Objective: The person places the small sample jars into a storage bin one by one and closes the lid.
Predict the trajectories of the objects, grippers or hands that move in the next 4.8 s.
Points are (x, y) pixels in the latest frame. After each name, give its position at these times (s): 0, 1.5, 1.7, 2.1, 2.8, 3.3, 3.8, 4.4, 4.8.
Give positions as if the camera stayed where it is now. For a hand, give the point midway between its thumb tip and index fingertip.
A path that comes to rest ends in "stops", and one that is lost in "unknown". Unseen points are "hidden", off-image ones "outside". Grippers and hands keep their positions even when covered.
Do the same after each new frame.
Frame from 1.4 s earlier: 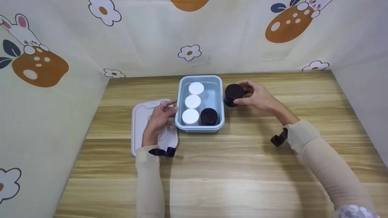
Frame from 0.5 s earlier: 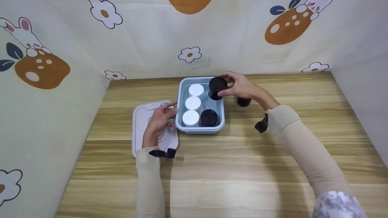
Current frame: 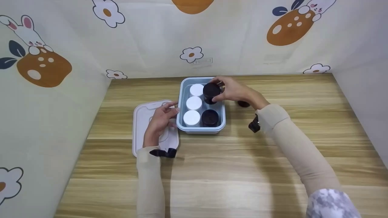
small black jar: (211, 93) (211, 104) stops
small black jar: (244, 102) (244, 102) (244, 102) (244, 102) (244, 102) (245, 97) (245, 97) (245, 91) (242, 84)
right hand: (209, 94) (209, 105) (209, 102) (218, 93) (242, 89) (246, 95) (244, 95) (244, 89) (240, 83)

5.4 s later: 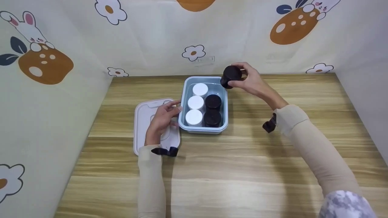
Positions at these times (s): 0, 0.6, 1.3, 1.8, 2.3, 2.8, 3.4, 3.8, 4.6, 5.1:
small black jar: (231, 76) (220, 78) (217, 84) (215, 88) stops
left hand: (179, 106) (179, 106) (179, 106) (179, 106) (180, 106) (180, 106) (172, 108) (156, 112) (128, 125) (132, 126)
right hand: (228, 76) (217, 79) (214, 86) (213, 89) (213, 91) (212, 90) (207, 91) (195, 98) (172, 139) (173, 139)

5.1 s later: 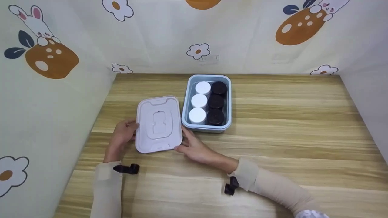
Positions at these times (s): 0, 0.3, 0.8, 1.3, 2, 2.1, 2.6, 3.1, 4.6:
white plastic bin lid: (159, 124) (157, 125) (156, 120) (149, 112) (153, 94) (154, 97) (172, 86) (193, 89) (208, 100)
left hand: (135, 123) (132, 126) (131, 117) (131, 109) (146, 97) (149, 94) (149, 99) (170, 99) (187, 103)
right hand: (176, 137) (176, 137) (171, 138) (147, 131) (153, 116) (159, 113) (191, 104) (217, 101) (225, 108)

